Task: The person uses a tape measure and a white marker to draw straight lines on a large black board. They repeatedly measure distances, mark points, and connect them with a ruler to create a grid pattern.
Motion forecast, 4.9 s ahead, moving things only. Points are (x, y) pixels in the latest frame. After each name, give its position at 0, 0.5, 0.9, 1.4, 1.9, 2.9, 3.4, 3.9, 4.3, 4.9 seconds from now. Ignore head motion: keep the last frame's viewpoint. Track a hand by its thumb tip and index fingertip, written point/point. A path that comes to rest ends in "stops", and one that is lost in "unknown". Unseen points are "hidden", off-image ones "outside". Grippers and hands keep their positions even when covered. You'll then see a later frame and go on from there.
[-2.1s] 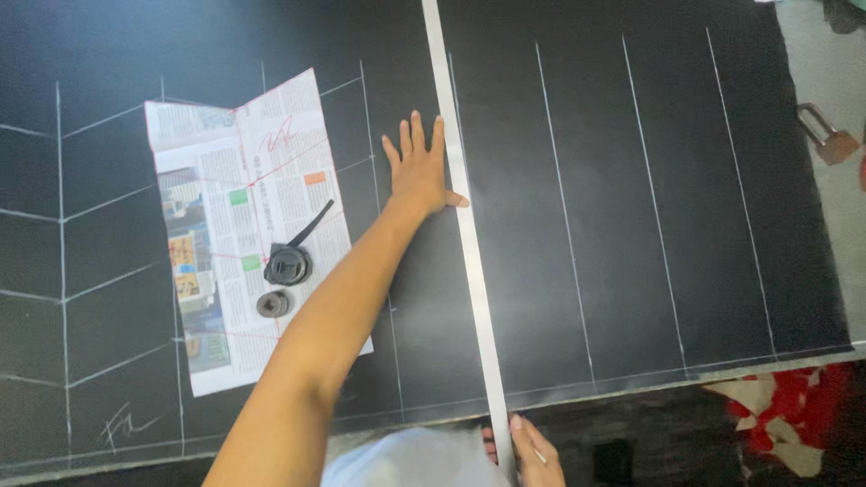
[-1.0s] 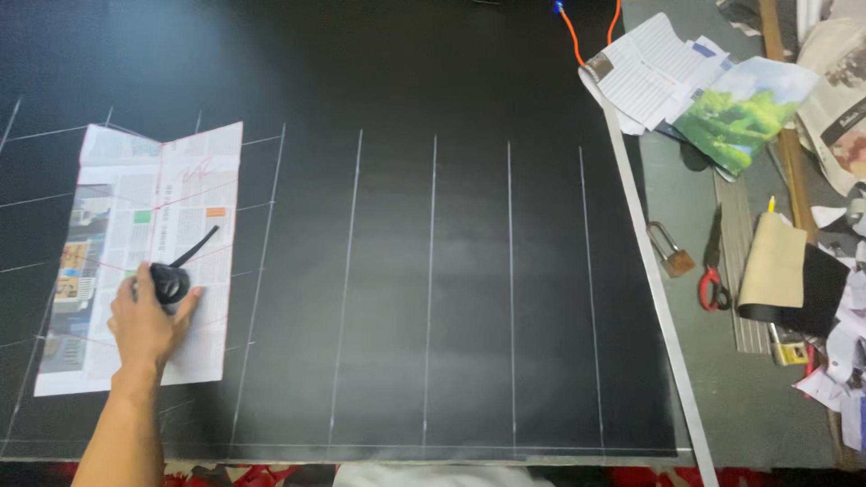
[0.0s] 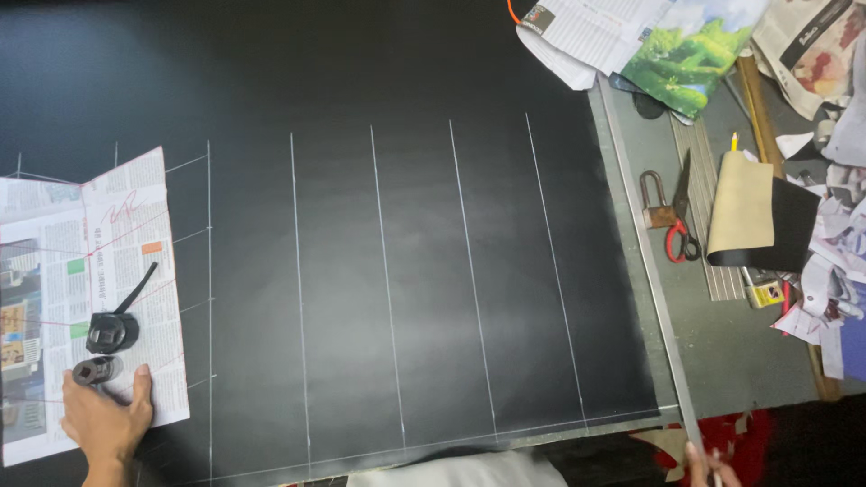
long white ruler: (647, 257) (629, 231) (612, 247) (586, 272) (555, 302) stops
newspaper pattern template: (89, 306) (71, 302) (102, 292) (72, 317) (21, 399) (56, 403) stops
black tape measure: (112, 331) (116, 315) (158, 298) (154, 318) (325, 316) (249, 468) (156, 399) (181, 372) (186, 363) (187, 361)
round metal weight: (96, 369) (100, 352) (98, 346) (41, 379) (81, 401) (51, 403) stops
white marker pen: (717, 473) (702, 412) (274, 290) (122, 320) (341, 285) (295, 402) (368, 288) (355, 287) stops
left hand: (147, 368)/(66, 372) (164, 365)/(88, 368) (128, 367)/(92, 348) (146, 379)/(97, 335) (153, 419)/(86, 415) (258, 482)/(245, 427) (158, 400)/(160, 381) (194, 366)/(187, 366) (201, 358)/(193, 358) (202, 358)/(196, 358)
right hand: (690, 423)/(703, 438) (694, 382)/(696, 374) (255, 324)/(248, 290) (185, 329)/(121, 334) (301, 337)/(319, 296) (271, 481)/(271, 438) (341, 329)/(341, 318) (330, 330)/(332, 321) stops

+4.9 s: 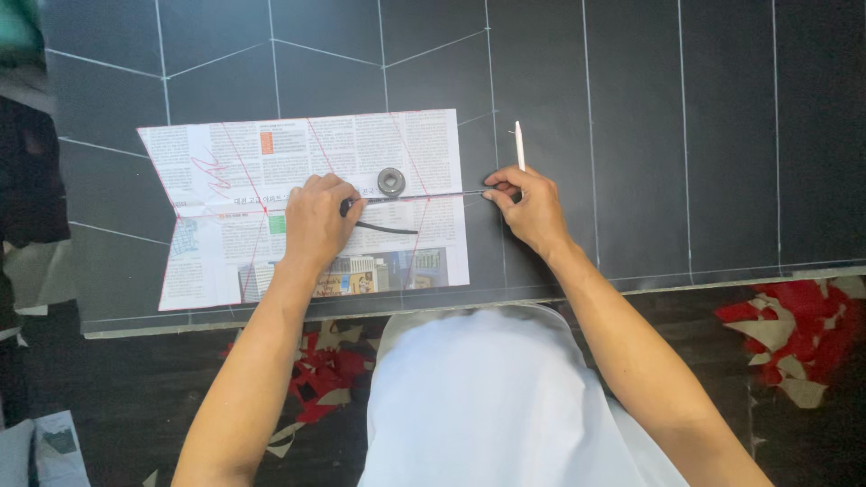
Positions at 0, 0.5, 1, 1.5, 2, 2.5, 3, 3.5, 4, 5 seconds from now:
black tape measure: (344, 206) (346, 209) (403, 233) (430, 260) (416, 283) (423, 283) (431, 289) stops
white marker pen: (520, 152) (520, 154) (512, 160) (526, 158) (557, 173) (519, 189) (494, 180) (487, 187) stops
left hand: (361, 203)/(355, 202) (364, 204)/(356, 203) (420, 222)/(410, 216) (443, 249)/(434, 253) (427, 266)/(421, 274) (432, 271)/(428, 276) (438, 274)/(434, 279) stops
right hand: (486, 196)/(488, 182) (489, 197)/(490, 188) (486, 200)/(486, 193) (497, 207)/(493, 171) (547, 164)/(521, 154) (504, 193)/(495, 200) (473, 186)/(465, 189) (469, 199)/(460, 195) stops

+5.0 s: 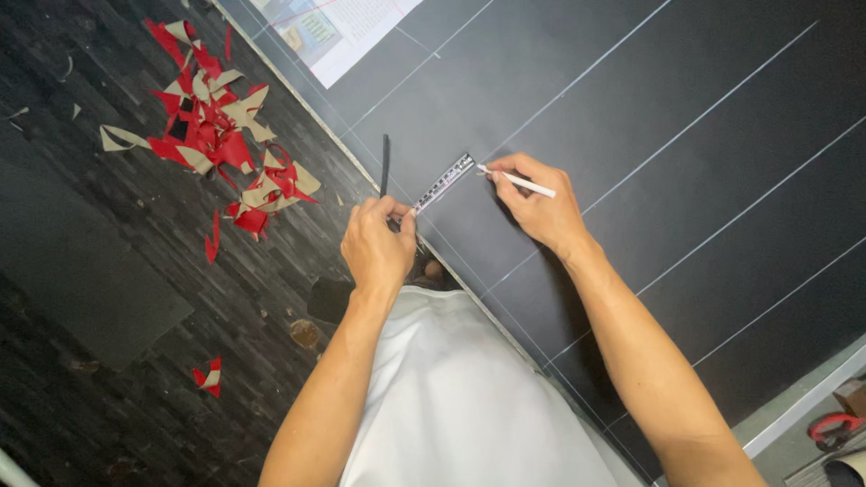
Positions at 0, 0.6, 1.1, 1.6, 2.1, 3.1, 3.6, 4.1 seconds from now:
black tape measure: (395, 223) (397, 225) (433, 259) (442, 286) (429, 271) stops
white marker pen: (518, 181) (525, 196) (735, 371) (752, 349) (672, 291) (554, 242) stops
left hand: (413, 215)/(404, 219) (415, 221)/(407, 222) (459, 250)/(455, 247) (465, 279)/(456, 280) (451, 269)/(444, 268) stops
right hand: (495, 178)/(491, 168) (514, 199)/(512, 183) (733, 351)/(748, 332) (746, 330)/(760, 311) (659, 272)/(656, 250) (531, 238)/(524, 225) stops

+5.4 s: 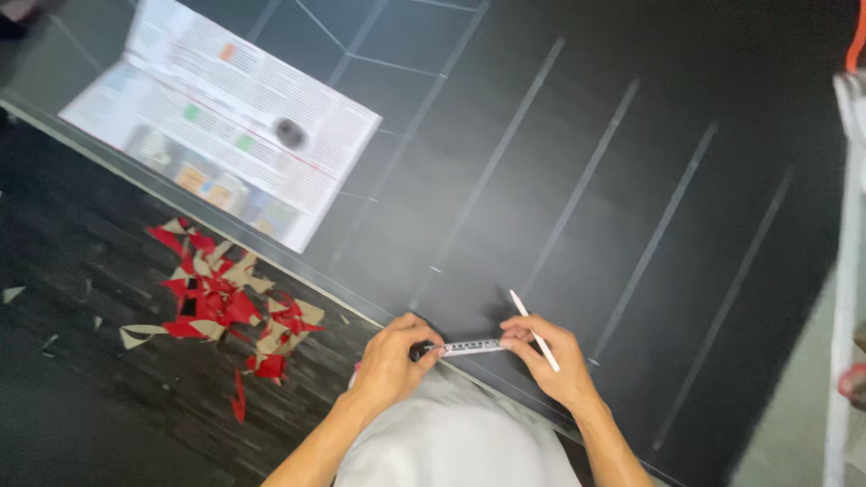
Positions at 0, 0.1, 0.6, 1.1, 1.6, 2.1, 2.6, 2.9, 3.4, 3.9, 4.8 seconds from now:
black tape measure: (421, 352) (404, 336) (240, 198) outside outside outside outside outside (323, 12) (202, 70) (299, 196)
white marker pen: (536, 331) (520, 312) (493, 164) (469, 49) (460, 58) (460, 58) (458, 58) (459, 59) (450, 59) (513, 153) (433, 183)
left hand: (440, 353)/(439, 345) (422, 337)/(420, 326) (268, 196)/(265, 188) (276, 3)/outside (287, 4)/outside (285, 4)/outside (284, 4)/outside (302, 8)/outside (335, 18)/(332, 13) (237, 66)/(232, 68) (312, 193)/(307, 190)
right hand: (504, 342)/(503, 326) (490, 326)/(488, 309) (464, 173)/(466, 165) (444, 49)/(448, 43) (439, 54)/(441, 47) (437, 56)/(440, 49) (435, 56)/(438, 48) (434, 59)/(438, 49) (429, 59)/(434, 49) (495, 138)/(498, 130) (411, 179)/(410, 169)

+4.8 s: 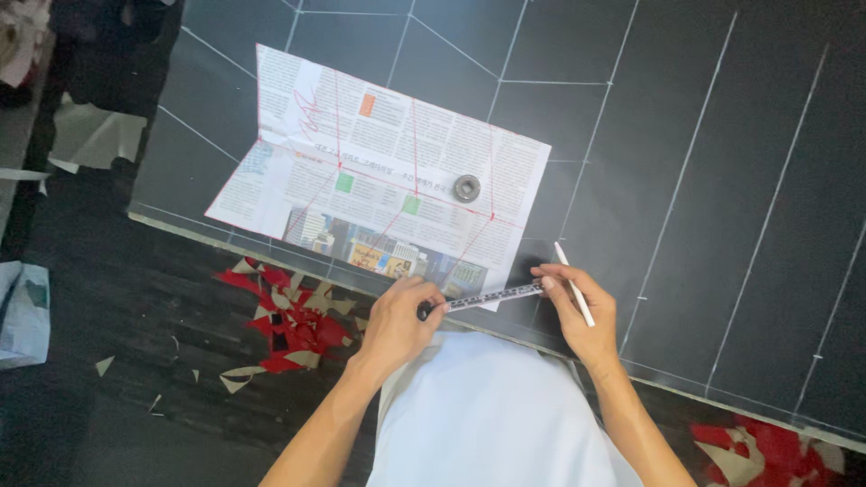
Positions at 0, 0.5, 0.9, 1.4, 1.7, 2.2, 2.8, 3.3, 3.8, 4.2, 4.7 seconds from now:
black tape measure: (428, 310) (412, 252) (413, 125) (428, 102) (429, 103) (429, 103) (428, 100) (429, 103) (412, 284) (453, 304) (455, 289)
white marker pen: (575, 284) (602, 246) (613, 189) (636, 241) (630, 241) (626, 242) (626, 243) (626, 244) (625, 239) (640, 226) (650, 224)
left hand: (444, 308)/(437, 304) (430, 253)/(429, 247) (425, 131)/(425, 129) (436, 108)/(437, 106) (436, 109)/(437, 107) (434, 107)/(436, 108) (434, 106)/(435, 107) (435, 109)/(435, 108) (435, 269)/(430, 271) (469, 294)/(461, 298) (467, 281)/(463, 275)
right hand: (548, 280)/(543, 266) (567, 247)/(569, 236) (584, 187)/(587, 172) (614, 229)/(616, 217) (608, 229)/(612, 216) (606, 232)/(610, 220) (605, 233)/(608, 220) (605, 235)/(608, 222) (604, 233)/(602, 220) (613, 226)/(607, 212) (625, 227)/(619, 216)

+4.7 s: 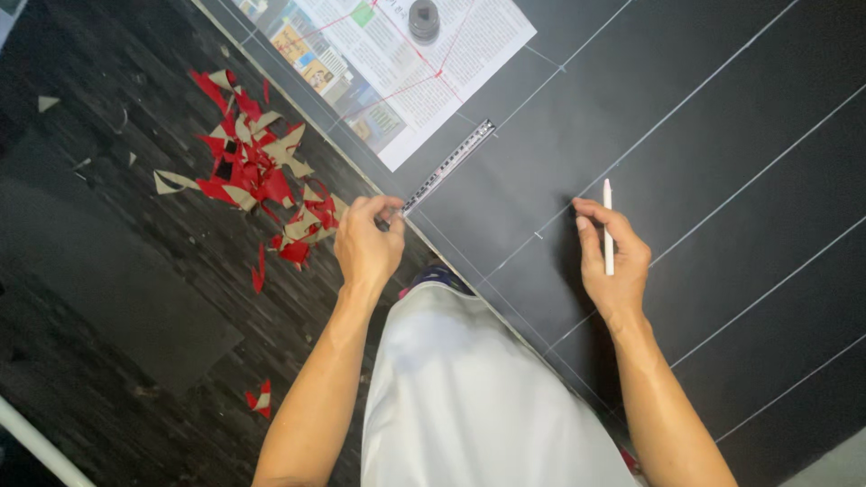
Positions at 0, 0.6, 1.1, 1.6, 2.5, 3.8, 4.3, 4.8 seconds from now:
black tape measure: (384, 222) (397, 237) (401, 243) (401, 242) (400, 240) (399, 235) stops
white marker pen: (608, 227) (576, 207) (646, 184) (639, 199) (635, 198) (635, 198) (633, 194) (634, 190)
left hand: (401, 218)/(399, 209) (415, 227)/(407, 231) (420, 236)/(414, 235) (421, 235)/(414, 234) (422, 235)/(415, 234) (421, 229)/(414, 227) (427, 230)/(419, 227) (429, 227)/(421, 226)
right hand: (582, 221)/(581, 208) (548, 203)/(544, 189) (630, 168)/(615, 151) (622, 187)/(616, 169) (619, 183)/(610, 172) (616, 184)/(608, 174) (617, 181)/(609, 170) (617, 176)/(609, 164)

